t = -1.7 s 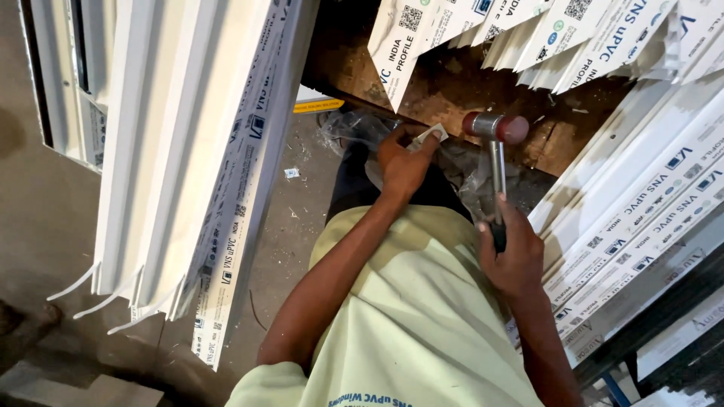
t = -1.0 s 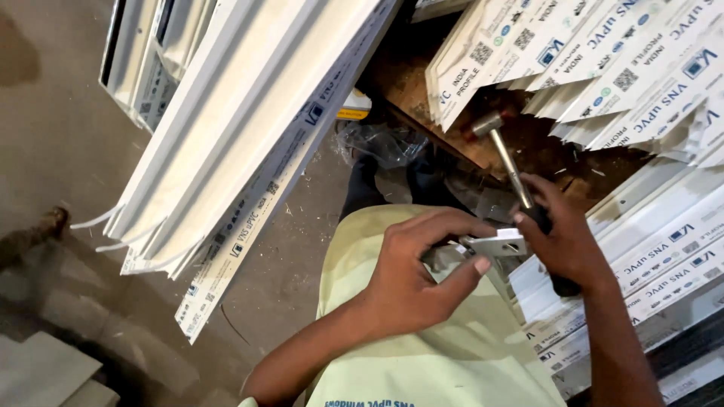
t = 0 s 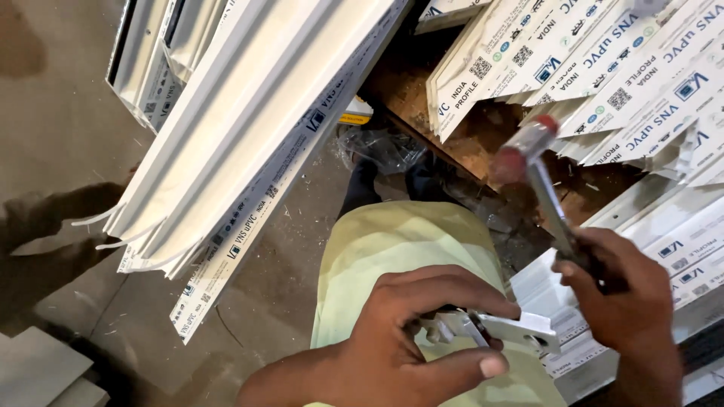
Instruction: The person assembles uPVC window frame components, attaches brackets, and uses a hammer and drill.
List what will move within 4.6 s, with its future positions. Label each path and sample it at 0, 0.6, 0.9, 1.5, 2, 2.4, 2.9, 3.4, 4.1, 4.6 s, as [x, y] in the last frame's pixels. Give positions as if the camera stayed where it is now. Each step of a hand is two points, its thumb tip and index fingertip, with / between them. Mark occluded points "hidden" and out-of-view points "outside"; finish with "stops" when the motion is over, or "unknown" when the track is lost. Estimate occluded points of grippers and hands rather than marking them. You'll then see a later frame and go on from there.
red-faced mallet with black grip: [554, 215] outside outside outside outside outside outside outside [702, 180] [587, 220]
small metal corner bracket: [498, 328] [463, 311] [477, 311] [502, 327] [487, 337] [443, 231] [440, 158] stops
left hand: [496, 364]/[505, 318] [483, 335]/[466, 300] [503, 337]/[478, 310] [481, 342]/[486, 336] [473, 355]/[470, 350] [448, 241]/[446, 218] [452, 157]/[444, 152] [450, 155]/[443, 153] [453, 156]/[444, 155] [457, 157]/[442, 156]
right hand: [555, 268]/[568, 234] [702, 114]/[705, 115] [578, 297]/[601, 247] [506, 327]/[512, 288] [485, 334]/[490, 311] [459, 242]/[458, 226] outside [691, 93]/[681, 105] [641, 219]/[650, 211] [532, 248]/[548, 249]

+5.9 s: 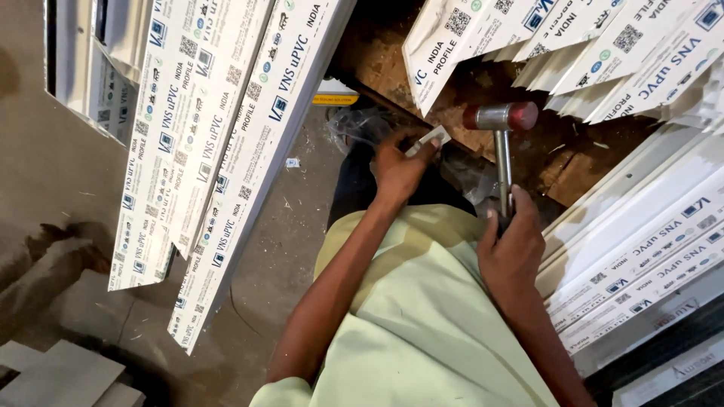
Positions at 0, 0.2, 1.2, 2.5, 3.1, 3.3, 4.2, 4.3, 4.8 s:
red-faced mallet with black grip: [502, 164] [493, 171] [458, 174] [490, 205] outside outside outside stops
small metal corner bracket: [428, 141] [429, 144] [427, 147] [429, 141] [460, 210] [505, 283] [660, 387] outside outside
left hand: [436, 142]/[431, 137] [432, 147]/[431, 136] [433, 145]/[424, 134] [436, 141]/[425, 132] [469, 212]/[472, 190] [520, 285]/[535, 259] outside/[656, 394] outside outside
right hand: [491, 213]/[516, 188] [485, 219]/[507, 195] [473, 220]/[469, 186] [485, 237]/[495, 207] outside outside [660, 385]/[676, 315] outside/[674, 388] outside

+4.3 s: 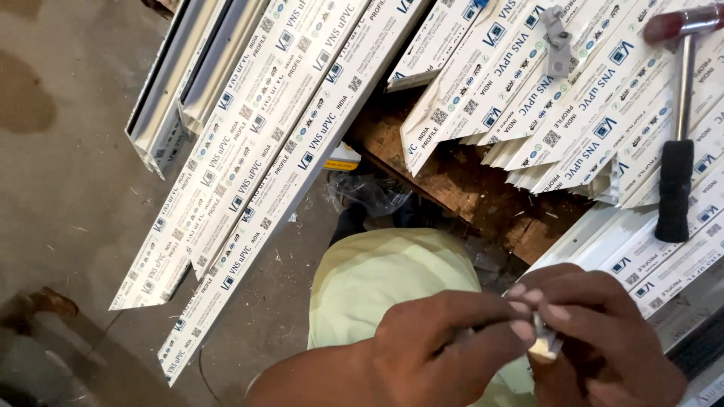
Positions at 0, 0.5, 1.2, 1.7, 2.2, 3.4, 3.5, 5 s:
small metal corner bracket: [541, 339] [494, 353] [437, 370] [451, 329] [417, 332] [425, 382] [423, 385] hidden
left hand: [517, 335]/[523, 320] [416, 400]/[445, 374] [423, 378]/[440, 364] [393, 345]/[414, 348] [383, 370]/[388, 323] [366, 392]/[378, 378] [370, 390]/[382, 379] outside
right hand: [535, 353]/[548, 307] [493, 400]/[492, 391] [493, 394]/[497, 375] [488, 335]/[472, 298] [444, 337]/[436, 303] [439, 394]/[433, 360] [440, 393]/[435, 362] outside

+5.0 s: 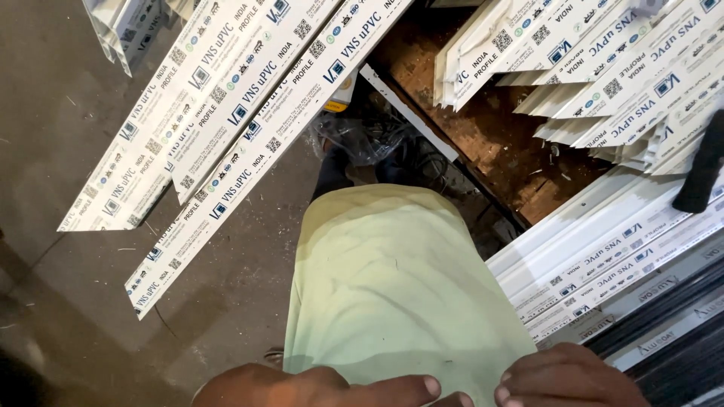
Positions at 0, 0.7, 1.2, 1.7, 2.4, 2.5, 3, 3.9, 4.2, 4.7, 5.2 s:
small metal corner bracket: hidden hidden [531, 393] [492, 351] outside outside outside hidden hidden outside outside
black aluminium profile with Alucoat film: [650, 300] [650, 300] [650, 300] [650, 300] [650, 300] [650, 300] [650, 300] outside outside outside outside
right hand: outside/[511, 396] [552, 399]/[535, 397] [560, 395]/[548, 367] [500, 345]/[504, 321] outside outside outside outside outside outside outside

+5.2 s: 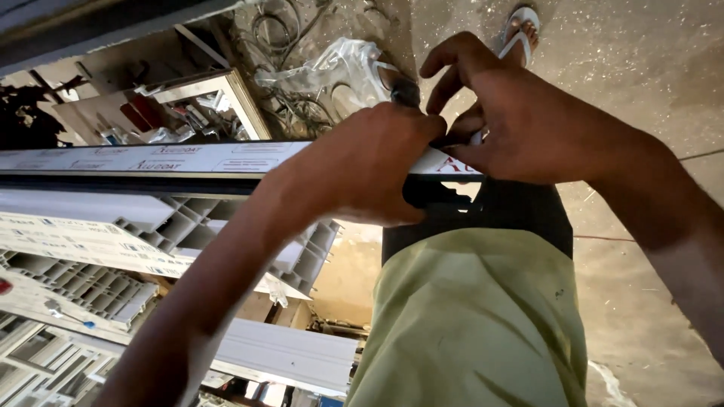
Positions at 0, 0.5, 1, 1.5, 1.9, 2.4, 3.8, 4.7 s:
small metal corner bracket: [480, 136] [457, 142] [467, 143] [455, 145] [454, 144] [454, 149] [455, 152] [457, 155]
black aluminium profile with Alucoat film: [226, 167] [216, 163] [217, 162] [214, 160] [222, 159] [216, 164] [229, 165] [225, 166]
left hand: [422, 206]/[421, 154] [409, 207]/[430, 150] [418, 205]/[439, 145] [422, 206]/[429, 135] [442, 201]/[463, 86] [398, 179]/[407, 138] [424, 170]/[410, 155] [391, 190]/[399, 177]
right hand: [447, 154]/[428, 72] [481, 169]/[451, 112] [474, 163]/[461, 141] [459, 164]/[454, 145] [455, 154]/[453, 139] [460, 160]/[452, 142] [453, 162]/[452, 149] [455, 174]/[455, 145]

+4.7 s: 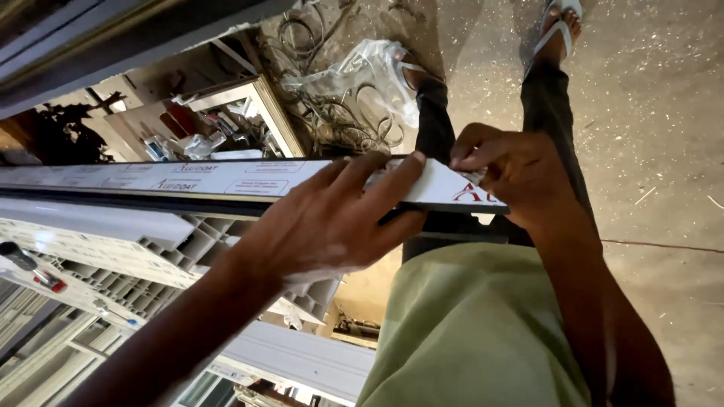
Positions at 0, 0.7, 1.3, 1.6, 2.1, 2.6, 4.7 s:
small metal corner bracket: [475, 175] [480, 174] [462, 167] [455, 164] hidden hidden hidden
black aluminium profile with Alucoat film: [243, 187] [250, 186] [249, 190] [242, 189] [259, 190] [256, 190] [231, 139]
small blue-handled tool: [131, 322] [131, 322] [131, 322] [131, 322] [131, 322] [131, 322] [119, 335]
left hand: [401, 217]/[408, 204] [416, 205]/[413, 190] [426, 207]/[403, 200] [399, 197]/[391, 188] [370, 181]/[356, 176] [369, 186]/[354, 178] [120, 336]/[114, 338]
right hand: [474, 195]/[471, 166] [489, 187]/[477, 169] [473, 182]/[456, 170] [450, 179]/[447, 160] [456, 204]/[448, 170] [460, 166]/[461, 154] [350, 305]/[356, 289]

